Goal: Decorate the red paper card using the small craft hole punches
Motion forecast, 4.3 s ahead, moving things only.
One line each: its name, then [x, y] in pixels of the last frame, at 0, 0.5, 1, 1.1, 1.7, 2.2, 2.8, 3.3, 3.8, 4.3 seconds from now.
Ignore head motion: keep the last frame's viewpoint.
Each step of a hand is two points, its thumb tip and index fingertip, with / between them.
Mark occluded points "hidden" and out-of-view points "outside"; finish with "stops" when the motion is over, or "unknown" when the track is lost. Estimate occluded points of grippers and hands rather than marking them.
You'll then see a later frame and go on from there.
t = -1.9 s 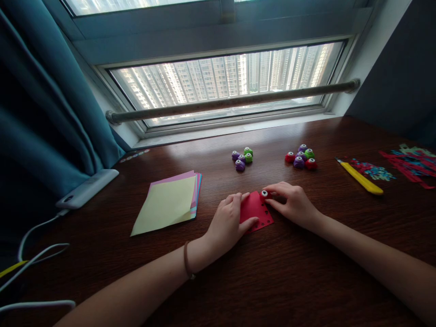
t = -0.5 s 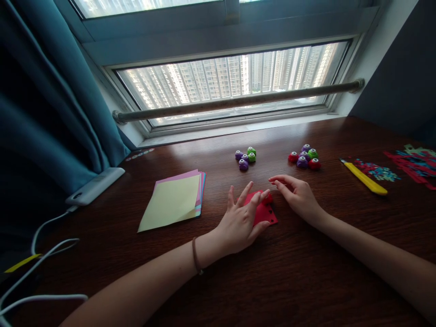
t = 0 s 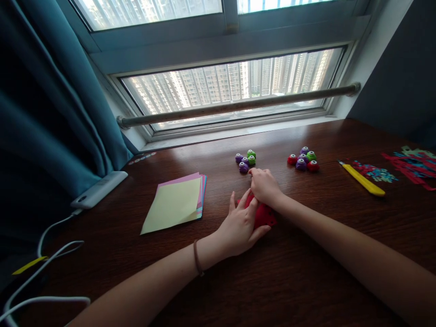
red craft hole punch: hidden hidden hidden hidden [261, 203] [266, 197] [288, 172] [292, 170] stops
left hand: [269, 227]/[264, 197] [271, 230]/[263, 199] [272, 231]/[264, 199] [272, 231]/[263, 198] [268, 228]/[267, 195] [257, 218]/[256, 193] stops
right hand: [252, 180]/[248, 174] [253, 182]/[252, 176] [253, 181]/[253, 175] [253, 179]/[252, 174] [268, 199]/[263, 188] [269, 204]/[263, 196] [288, 176]/[288, 171] [274, 200]/[266, 201] [275, 199]/[270, 202] [271, 199]/[272, 200]

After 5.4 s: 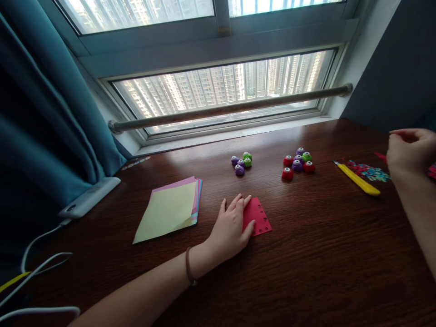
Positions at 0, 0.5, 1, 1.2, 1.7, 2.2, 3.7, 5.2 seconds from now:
purple craft hole punch: [240, 170] [240, 170] [240, 170] [240, 170] [240, 170] [238, 171] [265, 191] [262, 196]
left hand: [253, 222]/[253, 198] [253, 222]/[253, 197] [253, 222]/[253, 198] [253, 222]/[253, 197] [253, 222]/[253, 199] [253, 223]/[252, 198] [249, 217]/[244, 197] [252, 220]/[246, 195]

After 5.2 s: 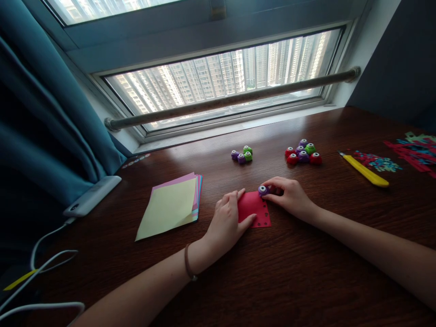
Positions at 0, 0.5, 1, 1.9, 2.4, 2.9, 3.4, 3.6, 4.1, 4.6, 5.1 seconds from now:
red paper card: [252, 210] [252, 209] [252, 209] [253, 210] [254, 212] [255, 213] [255, 213] [253, 215] [245, 221] stops
purple craft hole punch: [263, 191] [262, 191] [261, 191] [261, 193] [263, 196] [262, 197] [259, 200] [257, 201] [251, 206] stops
left hand: [253, 215]/[246, 190] [253, 215]/[246, 190] [253, 216]/[248, 190] [253, 210]/[248, 186] [262, 211]/[262, 188] [261, 209]/[262, 191] [261, 208]/[260, 194] [260, 209]/[259, 194] [257, 207]/[257, 184] [247, 294]/[298, 272] unknown
right hand: [265, 195]/[262, 189] [264, 193]/[258, 187] [263, 193]/[259, 184] [267, 183]/[262, 180] [269, 180]/[264, 180] [248, 161]/[249, 159] [254, 166]/[253, 164] [254, 166]/[253, 164] [257, 155]/[254, 156] [271, 172]/[267, 174] [272, 172]/[268, 174]

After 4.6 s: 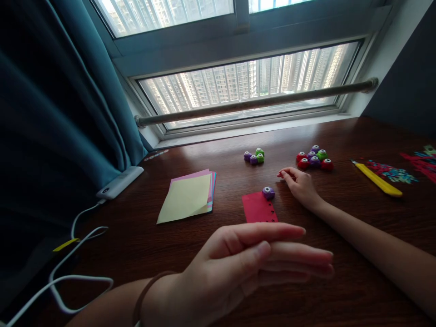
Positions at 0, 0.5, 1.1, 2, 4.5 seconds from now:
red paper card: [259, 208] [259, 208] [259, 208] [261, 207] [268, 204]
purple craft hole punch: [268, 193] [268, 193] [268, 191] [310, 166] [311, 167]
left hand: [270, 252]/[312, 234] outside/[333, 265] [262, 224]/[271, 219] [264, 223]/[269, 207] [266, 222]/[275, 213]
right hand: [282, 172]/[279, 174] [284, 173]/[280, 175] [272, 189]/[269, 181] [310, 171]/[310, 166] unknown

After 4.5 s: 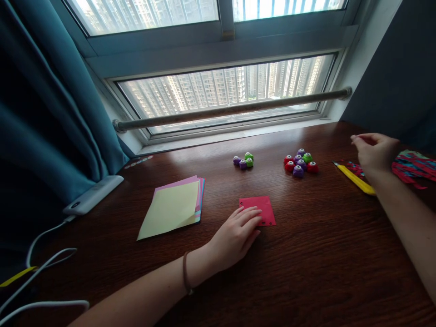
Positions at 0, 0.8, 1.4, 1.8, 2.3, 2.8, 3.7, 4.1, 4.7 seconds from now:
red paper card: [258, 211] [258, 211] [258, 211] [257, 204] [254, 201] [255, 202] [253, 202] [253, 201] [255, 207]
purple craft hole punch: [243, 164] [242, 164] [261, 190] [277, 190] [273, 193] [273, 194] [271, 195] [270, 196] [269, 201]
left hand: [257, 230]/[265, 220] [250, 219]/[249, 198] [249, 218]/[250, 200] [247, 212]/[251, 200] [244, 210]/[249, 201] [244, 211]/[249, 202] [243, 211]/[249, 205] [243, 211]/[249, 205] [248, 216]/[250, 203]

